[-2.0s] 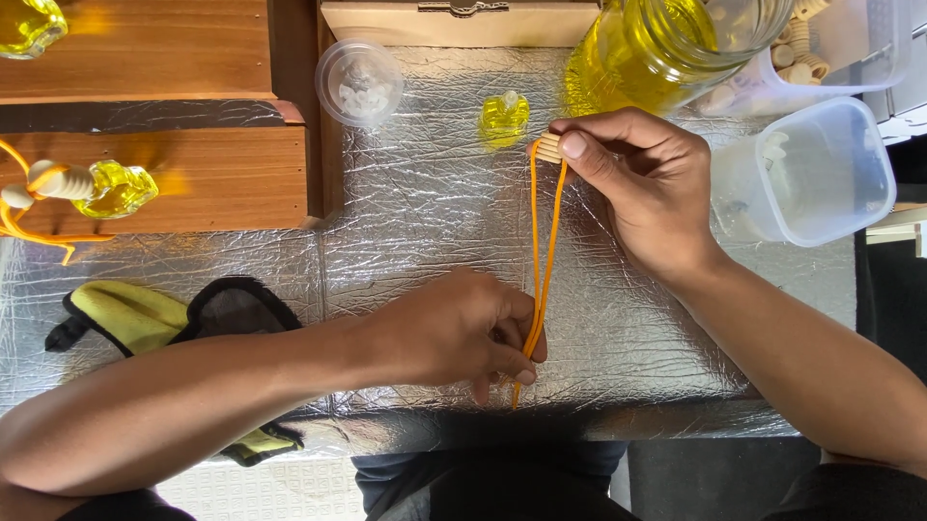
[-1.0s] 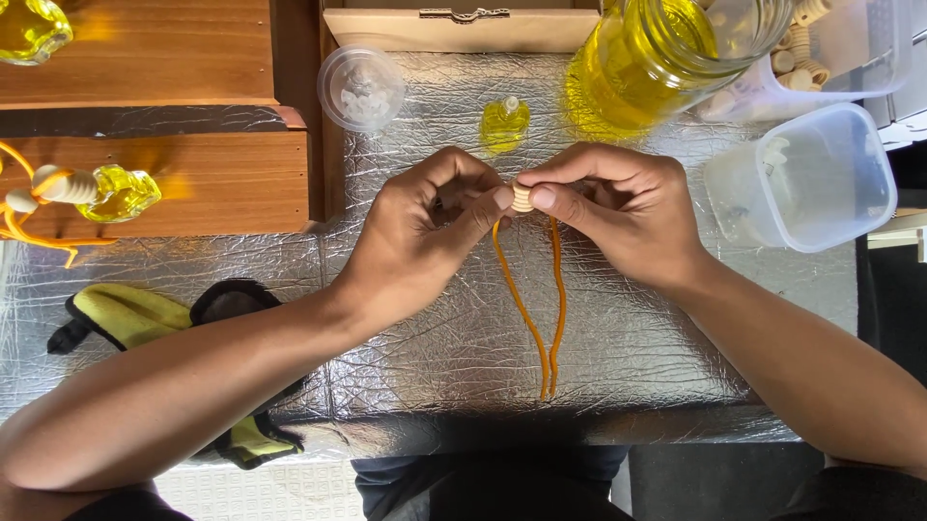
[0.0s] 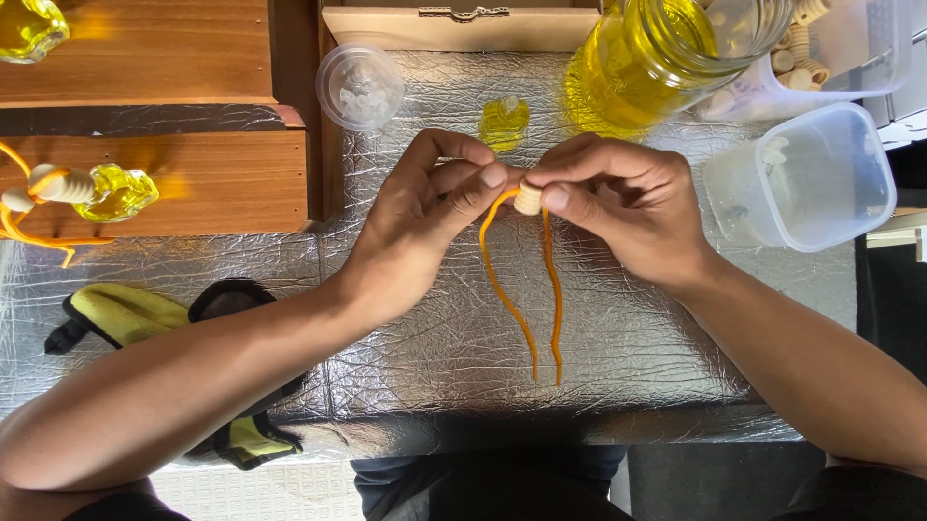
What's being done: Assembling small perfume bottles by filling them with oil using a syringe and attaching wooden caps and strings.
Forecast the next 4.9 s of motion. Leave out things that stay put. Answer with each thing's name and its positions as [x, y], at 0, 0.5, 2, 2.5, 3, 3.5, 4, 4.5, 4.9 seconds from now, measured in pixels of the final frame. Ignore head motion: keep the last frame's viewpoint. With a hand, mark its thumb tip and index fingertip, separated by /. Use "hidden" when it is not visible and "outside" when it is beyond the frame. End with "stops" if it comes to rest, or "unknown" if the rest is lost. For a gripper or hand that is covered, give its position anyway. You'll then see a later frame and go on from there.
orange cord: [550, 268] [515, 289] [539, 242] [525, 256] [512, 277] [536, 252] [541, 259] stops
ribbed wooden cap: [529, 198] [538, 208] [553, 146] [535, 210] [538, 189] [543, 171] [574, 140] [570, 138] [574, 129]
left hand: [494, 185]/[492, 157] [521, 228]/[511, 219] [552, 381]/[575, 308] [519, 226]/[499, 224] [523, 243]/[526, 205] [543, 280]/[553, 278] [539, 313]/[549, 309] [542, 371]/[546, 376] [538, 379]/[531, 372]
right hand: [546, 200]/[535, 178] [560, 212]/[545, 198] [570, 144]/[571, 126] [550, 215]/[546, 193] [554, 185]/[551, 164] [563, 170]/[561, 148] [594, 137]/[600, 118] [590, 135]/[594, 117] [595, 124]/[593, 114]

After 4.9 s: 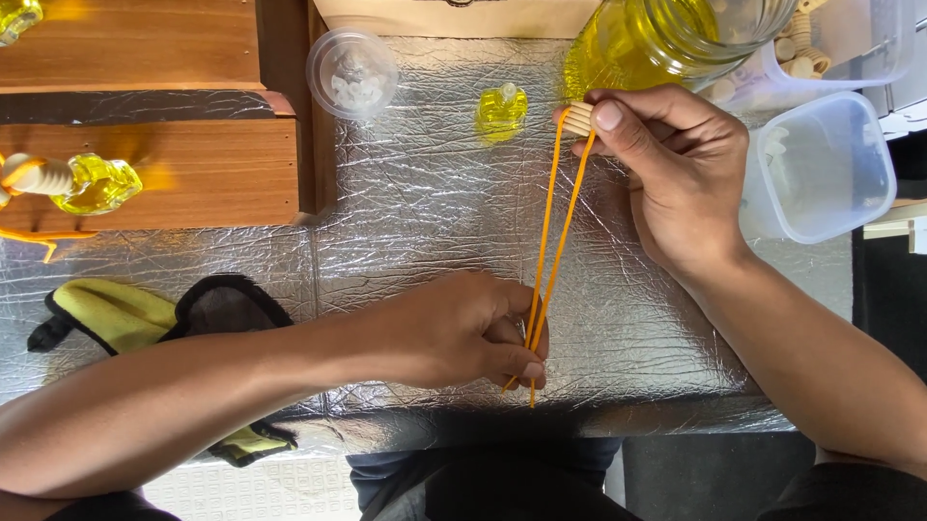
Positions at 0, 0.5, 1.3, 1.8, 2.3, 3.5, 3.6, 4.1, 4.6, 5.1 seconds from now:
orange cord: [550, 253] [533, 250] [524, 271] [527, 273] [534, 263] [561, 276] [560, 273] [489, 192] [531, 207] [517, 185]
ribbed wooden cap: [578, 119] [553, 129] [526, 136] [529, 128] [531, 126] [504, 174] stops
left hand: [542, 374]/[534, 367] [529, 377]/[521, 368] [539, 394]/[515, 401] [534, 396]/[510, 400] [548, 385]/[526, 373] [495, 408]/[545, 404] [492, 398]/[540, 395] [543, 296]/[548, 305] [523, 216]/[530, 206] [509, 183]/[505, 147]
right hand: [600, 114]/[597, 103] [573, 127]/[569, 110] [543, 136]/[530, 115] [545, 134]/[537, 109] [549, 133]/[541, 107] [543, 193]/[541, 188] [541, 192]/[541, 187] [548, 229]/[535, 219] [520, 227]/[539, 214] [535, 213]/[538, 201]

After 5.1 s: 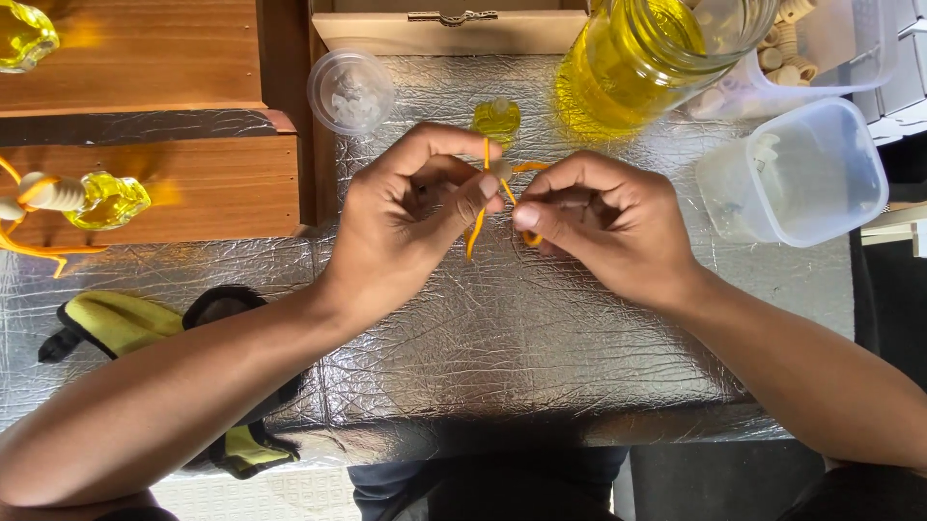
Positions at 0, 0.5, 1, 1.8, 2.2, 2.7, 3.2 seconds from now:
orange cord: [507, 192] [517, 182] [507, 230] [515, 258] [526, 242] [541, 238] [581, 182]
left hand: [497, 191]/[493, 157] [503, 209]/[505, 183] [508, 221]/[516, 211] [521, 244]/[529, 235] [524, 241]/[539, 225] [536, 236]/[552, 222] [561, 239]/[573, 226]
right hand: [525, 219]/[529, 209] [533, 210]/[541, 193] [520, 217]/[526, 182] [519, 225]/[523, 222] [532, 212]/[532, 203] [549, 209]/[544, 180] outside

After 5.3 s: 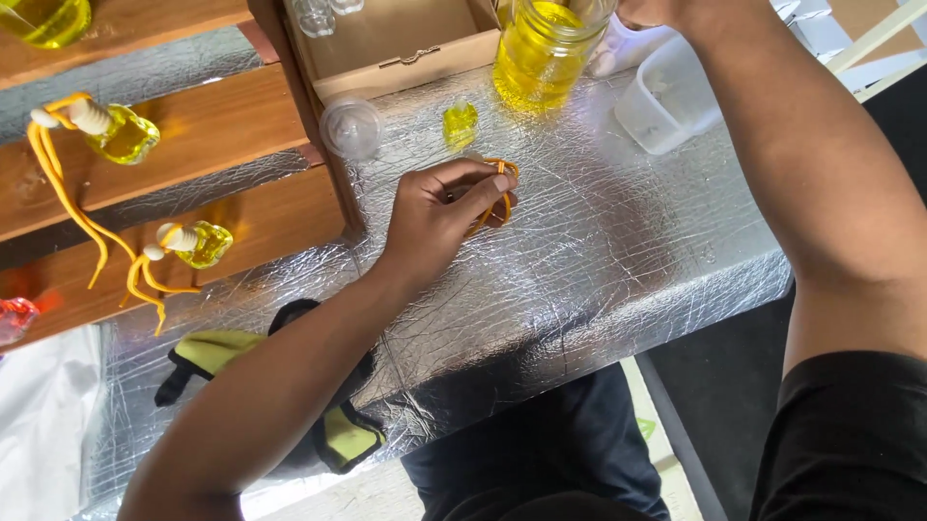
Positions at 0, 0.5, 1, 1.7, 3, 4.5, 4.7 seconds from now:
orange cord: [503, 195] [512, 186] [527, 190] [507, 169] [510, 185] [518, 187] [520, 161]
small wooden bead: hidden hidden [538, 164] [510, 136] [514, 149] hidden hidden
left hand: [508, 179]/[514, 176] [512, 183]/[519, 179] [518, 188]/[523, 179] [508, 165]/[512, 158] [512, 160]/[522, 171] [518, 166]/[520, 164] [522, 165]/[525, 162]

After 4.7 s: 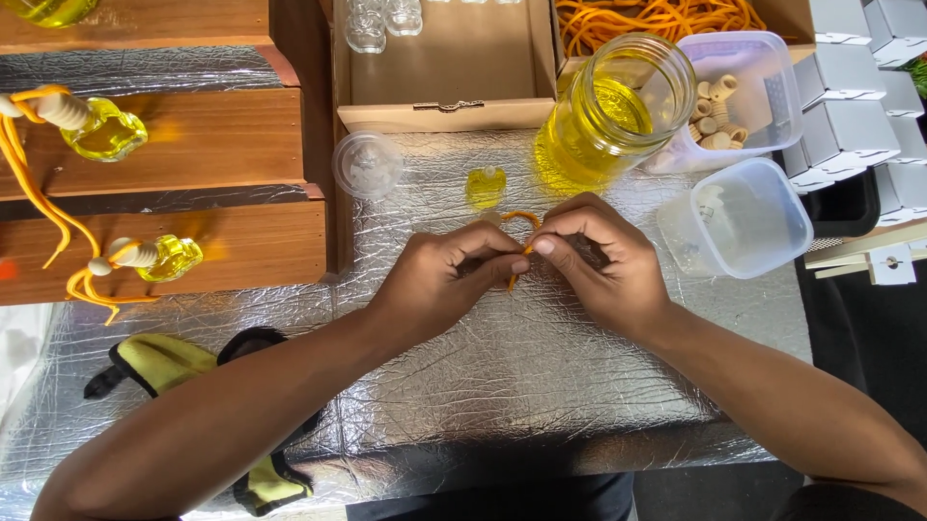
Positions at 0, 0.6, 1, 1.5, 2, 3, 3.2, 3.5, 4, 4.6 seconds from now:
orange cord: [521, 255] [526, 237] [529, 240] [539, 251] [540, 237] [547, 240] [567, 237] [551, 244] [561, 245] [554, 221]
ribbed wooden cap: [492, 219] [492, 219] [492, 219] [492, 219] [492, 219] hidden hidden hidden hidden [520, 257]
left hand: [521, 261]/[526, 258] [521, 258]/[531, 252] [518, 270]/[532, 262] [524, 271]/[538, 260] [529, 264]/[531, 264] [539, 289]/[532, 289] [537, 301]/[530, 303] [540, 282]/[531, 284] [543, 292]/[550, 278] [527, 278]/[512, 206]
right hand: [540, 235]/[534, 238] [536, 243]/[527, 234] [522, 257]/[523, 257] [553, 233]/[553, 238] [528, 256]/[533, 255] [544, 246]/[543, 245] [575, 214]/[565, 218] [529, 258]/[527, 253] [561, 234]/[558, 239] [549, 236]/[546, 232]

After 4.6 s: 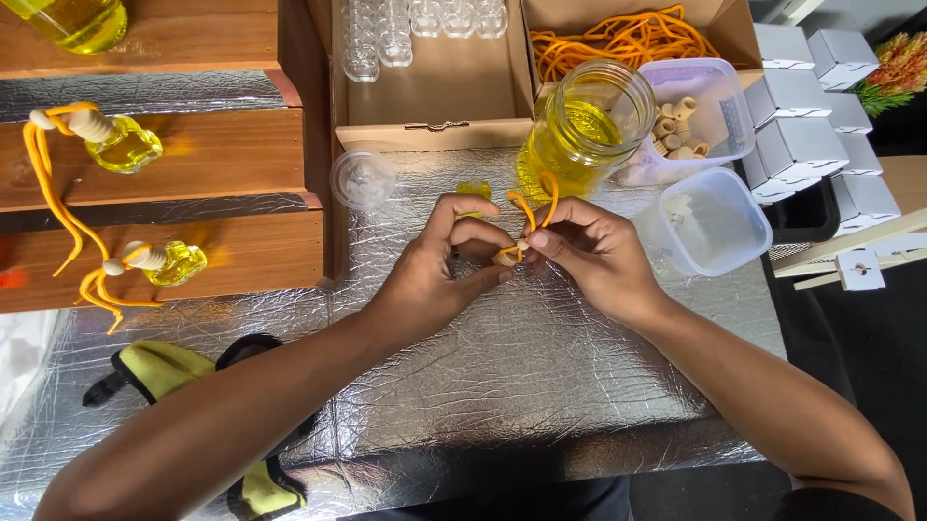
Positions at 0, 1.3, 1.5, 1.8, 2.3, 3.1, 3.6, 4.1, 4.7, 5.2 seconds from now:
orange cord: [536, 224] [530, 245] [527, 245] [538, 228] [548, 220] [532, 236] [522, 246] [537, 241] [561, 215] [557, 225]
ribbed wooden cap: [505, 258] [515, 279] [516, 282] [512, 264] hidden hidden hidden hidden hidden [526, 266]
small wooden bead: [521, 246] [516, 268] [516, 271] [519, 252] [529, 246] hidden hidden hidden [534, 242] [536, 261]
left hand: [512, 277]/[496, 211] [521, 280]/[517, 273] [525, 297]/[522, 255] [517, 281]/[515, 230] [521, 266]/[523, 233] [520, 274]/[516, 274] [523, 273]/[525, 272] [526, 286]/[528, 277] [523, 261]/[530, 232] [533, 273]/[544, 248]
right hand: [532, 240]/[529, 236] [525, 258]/[522, 257] [526, 255]/[520, 252] [539, 239]/[532, 240] [548, 236]/[545, 234] [532, 244]/[531, 243] [521, 257]/[521, 260] [527, 252]/[530, 259] [550, 225]/[551, 238] [543, 231]/[546, 241]

